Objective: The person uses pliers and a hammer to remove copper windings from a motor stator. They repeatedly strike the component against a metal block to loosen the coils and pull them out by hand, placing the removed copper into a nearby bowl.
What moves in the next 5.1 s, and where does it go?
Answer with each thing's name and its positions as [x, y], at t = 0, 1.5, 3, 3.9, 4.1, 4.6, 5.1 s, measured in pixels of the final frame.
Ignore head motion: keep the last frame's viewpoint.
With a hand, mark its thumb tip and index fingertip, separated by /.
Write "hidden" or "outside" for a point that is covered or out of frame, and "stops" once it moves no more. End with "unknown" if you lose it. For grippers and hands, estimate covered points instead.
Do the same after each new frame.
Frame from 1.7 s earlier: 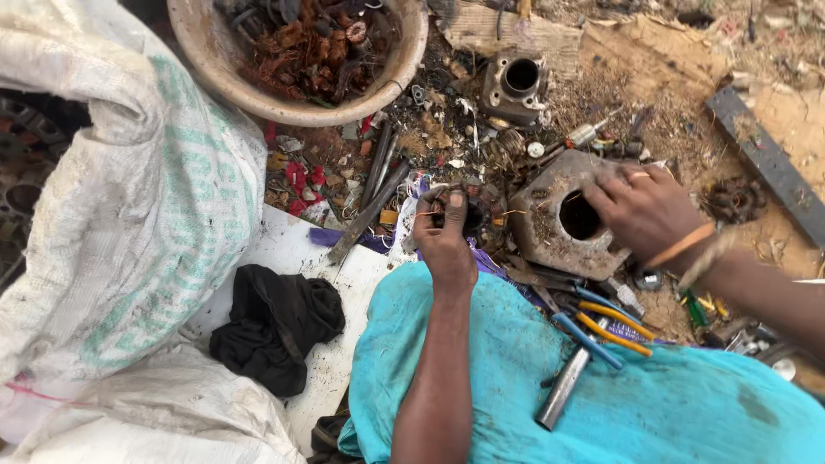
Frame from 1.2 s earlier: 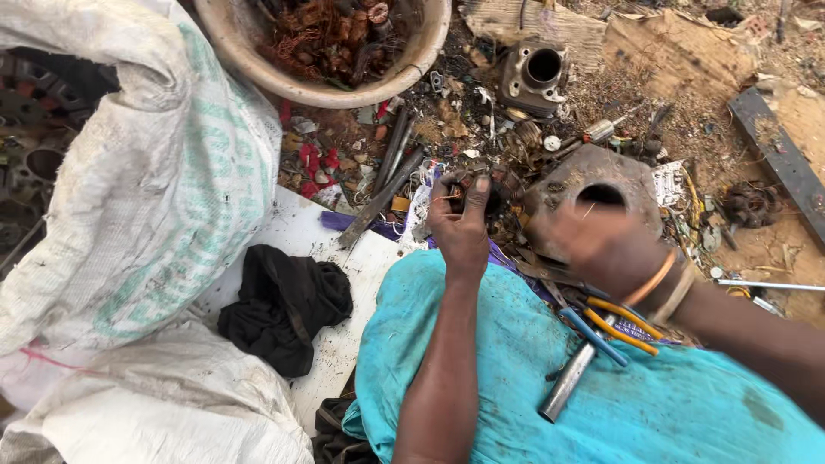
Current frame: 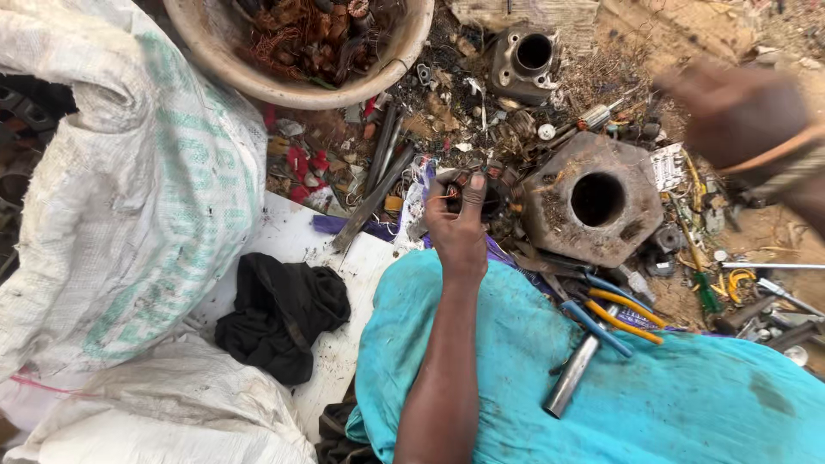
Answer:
small dark motor stator with copper coils: [474, 192] [483, 193] [456, 194] [476, 193] [486, 190] [473, 190] [482, 191]
thin copper wire strand: hidden [636, 125] hidden [617, 204] [552, 180] [576, 238] [533, 251]
left hand: [480, 165]/[469, 162] [488, 166]/[479, 159] [457, 167]/[454, 166] [472, 176]/[463, 169] [483, 177]/[474, 171] [478, 176]/[470, 168] [486, 176]/[476, 170]
right hand: [663, 125]/[647, 102] [693, 144]/[660, 124] [598, 241]/[584, 232] [571, 231]/[543, 210] [588, 210]/[564, 190] [570, 256]/[544, 237] [578, 289]/[546, 271]

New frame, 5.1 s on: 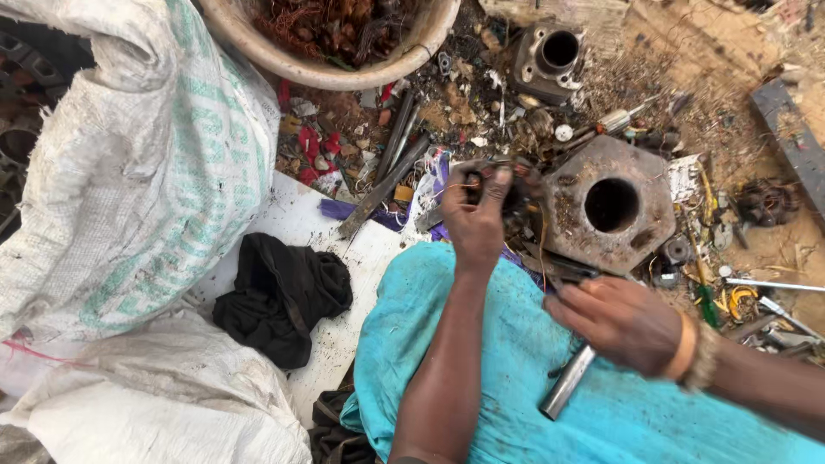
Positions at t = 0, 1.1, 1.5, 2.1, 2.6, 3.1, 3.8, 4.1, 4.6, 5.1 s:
thin copper wire strand: [543, 251] [560, 180] [573, 183] [543, 251] [557, 195] [569, 182] [555, 191] [628, 200] [533, 219] [558, 188]
left hand: [503, 173]/[492, 166] [496, 171]/[484, 163] [499, 172]/[493, 164] [516, 174]/[506, 170] [501, 168]/[492, 163] [494, 171]/[488, 168] [488, 162]/[481, 157] [486, 157]/[479, 151] [498, 158]/[486, 153] [490, 160]/[483, 154]
right hand: [585, 293]/[555, 273] [595, 219]/[570, 195] [591, 222]/[580, 205] [593, 297]/[562, 277] [618, 210]/[594, 183] [594, 218]/[576, 198] [649, 177]/[627, 157] [597, 252]/[588, 237] [583, 251]/[564, 223] [602, 206]/[582, 187]

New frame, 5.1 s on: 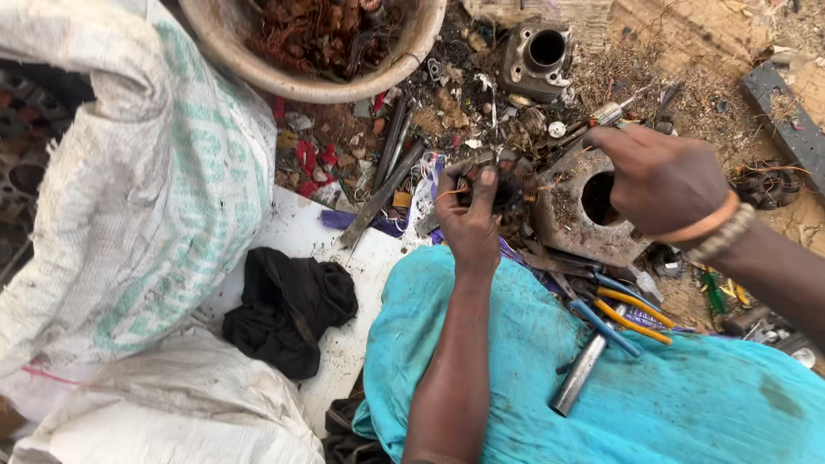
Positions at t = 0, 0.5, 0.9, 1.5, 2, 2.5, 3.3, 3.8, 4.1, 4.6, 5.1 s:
thin copper wire strand: [554, 184] [547, 190] [540, 194] [532, 200] hidden hidden [615, 211] [541, 191] [526, 213] [539, 203] [552, 193]
left hand: [484, 161]/[477, 155] [472, 159]/[467, 158] [473, 166]/[468, 156] [477, 172]/[470, 163] [480, 179]/[471, 171] [484, 175]/[471, 165] [476, 171]/[470, 167] [486, 175]/[479, 168] [479, 172]/[472, 166] [495, 172]/[485, 165] [487, 168]/[479, 161]
right hand: [600, 199]/[578, 182] [590, 235]/[572, 210] [639, 186]/[611, 163] [574, 223]/[552, 200] [578, 243]/[550, 231] [600, 244]/[566, 225] [650, 157]/[641, 129] [580, 213]/[557, 188] [579, 257]/[554, 225] [626, 199]/[598, 182] [633, 227]/[631, 218]

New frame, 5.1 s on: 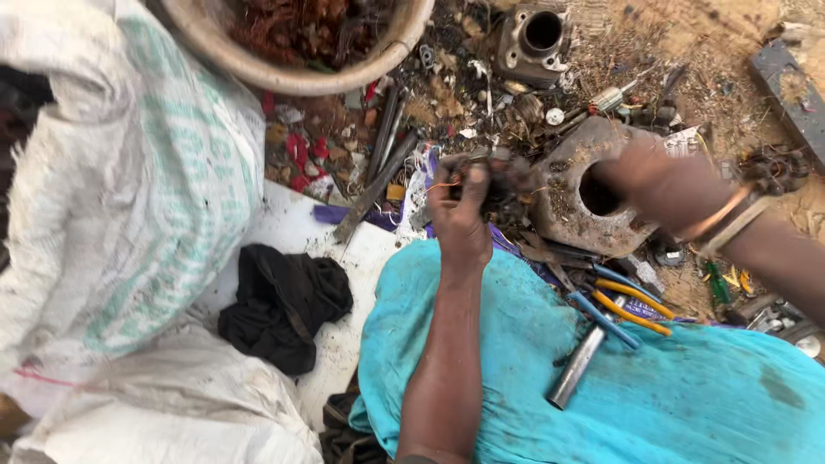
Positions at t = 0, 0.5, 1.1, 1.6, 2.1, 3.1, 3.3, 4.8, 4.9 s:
thin copper wire strand: [550, 183] [563, 173] [558, 167] [549, 209] [541, 248] hidden hidden [547, 189] [624, 170]
left hand: [482, 160]/[474, 152] [490, 149]/[479, 142] [486, 148]/[475, 141] [483, 146]/[470, 136] [484, 150]/[470, 144] [489, 162]/[481, 155] stops
right hand: [634, 216]/[632, 207] [684, 136]/[670, 101] [599, 206]/[575, 189] [566, 272]/[548, 248] [591, 277]/[567, 259] [586, 207]/[570, 198] [592, 202]/[588, 200] [595, 218]/[563, 192] [586, 225]/[561, 208]

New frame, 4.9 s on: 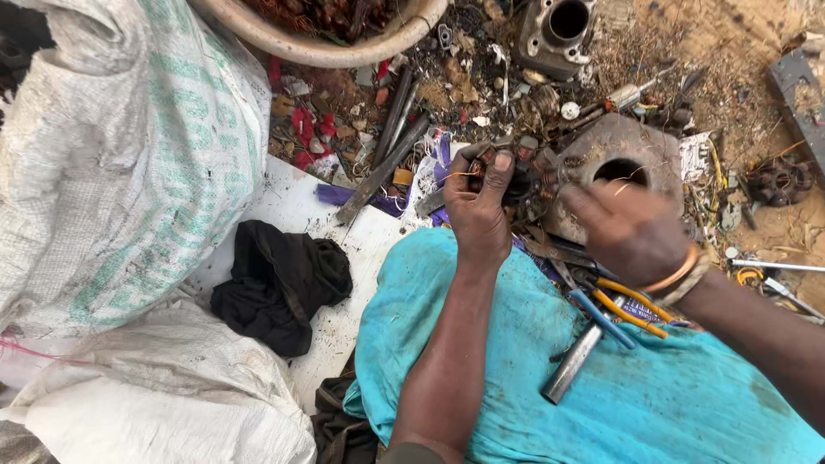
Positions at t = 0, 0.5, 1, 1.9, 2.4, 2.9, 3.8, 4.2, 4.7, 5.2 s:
small dark motor stator with copper coils: [505, 171] [511, 173] [509, 167] [494, 163] [486, 162] [498, 161] [494, 169] [489, 173] [492, 174] [500, 170]
thin copper wire strand: [638, 170] [629, 175] [621, 180] [604, 182] hidden hidden [622, 191] [625, 192] [629, 193] [588, 194]
left hand: [502, 158]/[495, 148] [513, 161]/[501, 153] [508, 153]/[498, 147] [490, 142]/[482, 134] [483, 143]/[474, 132] [500, 140]/[488, 139] [498, 130]/[483, 122] [488, 130]/[478, 118] [487, 132]/[482, 119] [496, 135]/[488, 126]
right hand: [594, 223]/[570, 205] [608, 221]/[600, 201] [596, 228]/[584, 214] [654, 163]/[645, 129] [570, 226]/[551, 202] [604, 194]/[576, 172] [583, 243]/[565, 230] [616, 218]/[599, 204] [664, 208]/[641, 189] [709, 129]/[694, 98]

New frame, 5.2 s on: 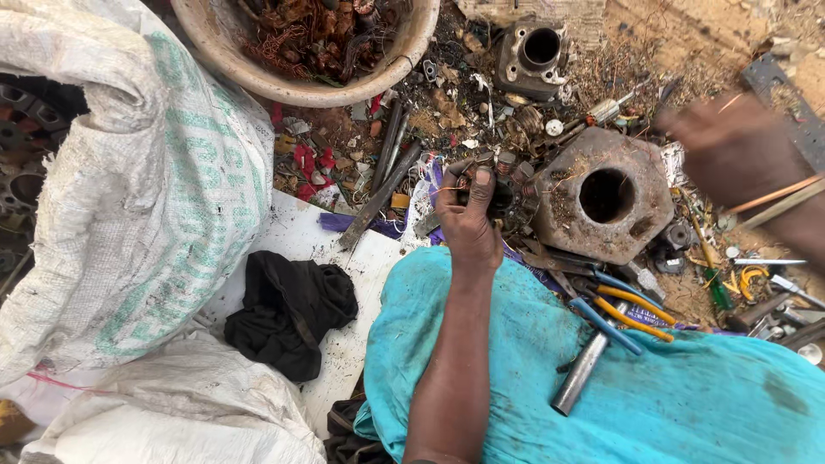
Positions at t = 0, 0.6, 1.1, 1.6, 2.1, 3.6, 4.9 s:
small dark motor stator with copper coils: [487, 189] [489, 188] [485, 190] [506, 197] [516, 199] [537, 215] [468, 220]
thin copper wire strand: [578, 206] [530, 211] [538, 214] [595, 193] [601, 196] [592, 260] hidden
left hand: [479, 158]/[473, 150] [475, 168]/[474, 161] [479, 176]/[477, 170] [512, 178]/[503, 174] [534, 185]/[519, 180] [552, 204]/[549, 191] [459, 194]/[465, 188]
right hand: [686, 137]/[668, 109] [571, 244]/[544, 217] [601, 243]/[568, 220] [649, 196]/[619, 185] [676, 202]/[649, 177] [651, 256]/[611, 238] [624, 225]/[668, 179]

